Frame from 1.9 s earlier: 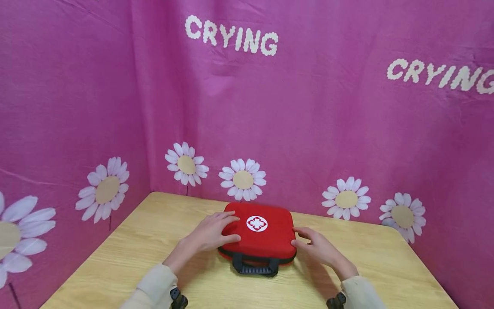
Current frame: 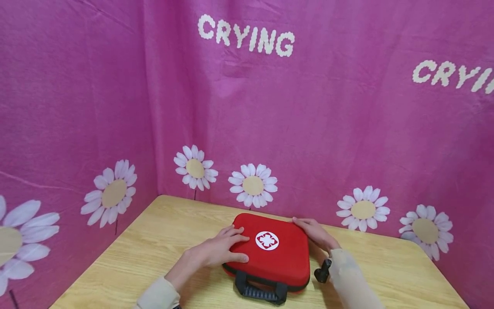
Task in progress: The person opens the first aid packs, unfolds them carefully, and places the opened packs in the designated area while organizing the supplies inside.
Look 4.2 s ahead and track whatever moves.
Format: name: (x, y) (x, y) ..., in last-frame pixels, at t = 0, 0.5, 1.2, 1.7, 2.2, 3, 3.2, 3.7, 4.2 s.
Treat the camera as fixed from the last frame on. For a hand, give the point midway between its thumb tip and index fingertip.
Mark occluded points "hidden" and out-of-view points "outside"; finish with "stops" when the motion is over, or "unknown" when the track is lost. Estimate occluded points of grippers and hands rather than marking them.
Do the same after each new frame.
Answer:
left hand: (252, 245) (252, 245) (241, 215) (241, 221) (241, 222) (239, 222) (240, 222) (232, 227) (232, 227)
right hand: (292, 219) (300, 223) (294, 225) (293, 225) (291, 230) (281, 244) (281, 243) (282, 240) (275, 245)

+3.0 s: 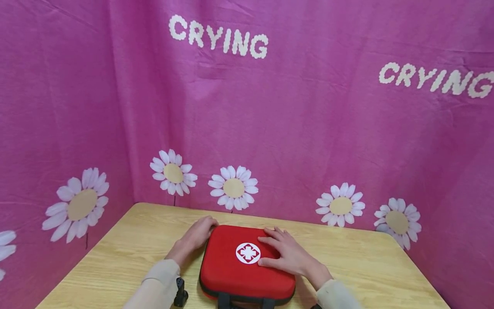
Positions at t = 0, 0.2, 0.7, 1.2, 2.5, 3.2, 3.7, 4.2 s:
red first aid case: (248, 263) (248, 263) (249, 262) (249, 261) (248, 258) (248, 253) stops
left hand: (221, 225) (221, 225) (213, 231) (213, 231) (207, 239) (205, 256) (204, 265) (209, 275)
right hand: (262, 245) (263, 244) (264, 241) (256, 246) (250, 252) (252, 246) (253, 244) unknown

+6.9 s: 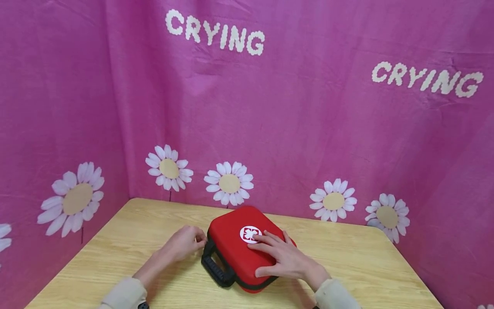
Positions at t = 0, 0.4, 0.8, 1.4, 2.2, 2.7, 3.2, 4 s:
left hand: (209, 240) (210, 244) (218, 260) (217, 248) (218, 258) (218, 261) (211, 254) (228, 269)
right hand: (255, 253) (254, 249) (252, 246) (256, 249) (257, 241) (256, 242) (269, 242) (268, 241)

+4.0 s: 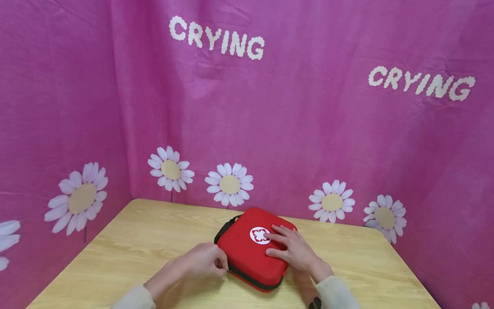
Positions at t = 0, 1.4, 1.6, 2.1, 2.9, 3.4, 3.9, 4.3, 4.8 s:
red first aid case: (257, 246) (257, 237) (258, 238) (259, 237) (258, 234) (257, 237) (258, 237) (256, 241) (256, 241)
left hand: (229, 267) (223, 254) (215, 247) (215, 250) (229, 255) (226, 239) (234, 238) (234, 229) (241, 234)
right hand: (268, 240) (266, 236) (267, 241) (267, 240) (264, 237) (270, 235) (273, 235) (273, 242) (279, 240)

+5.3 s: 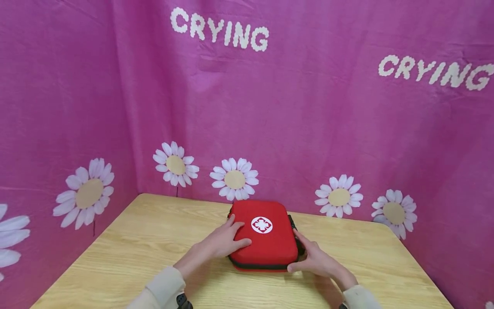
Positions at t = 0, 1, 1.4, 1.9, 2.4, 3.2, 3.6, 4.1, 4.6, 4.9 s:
red first aid case: (262, 235) (261, 234) (261, 234) (261, 234) (261, 231) (260, 228) (256, 229) (254, 229) (246, 228) (241, 228)
left hand: (250, 229) (294, 258) (294, 256) (294, 249) (292, 239) (275, 221) (258, 215) (240, 209) (222, 205) (211, 204)

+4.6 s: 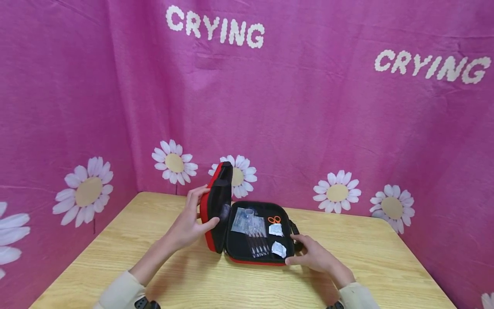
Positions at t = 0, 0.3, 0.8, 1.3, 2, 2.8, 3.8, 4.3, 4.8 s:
red first aid case: (244, 225) (239, 225) (236, 224) (231, 224) (230, 226) (230, 226) (236, 229) (245, 233) (248, 234)
left hand: (220, 202) (209, 201) (197, 203) (187, 209) (177, 225) (186, 228) (210, 245) stops
right hand: (289, 243) (289, 243) (289, 243) (289, 242) (289, 243) (289, 243) (293, 247) (305, 254) (309, 254)

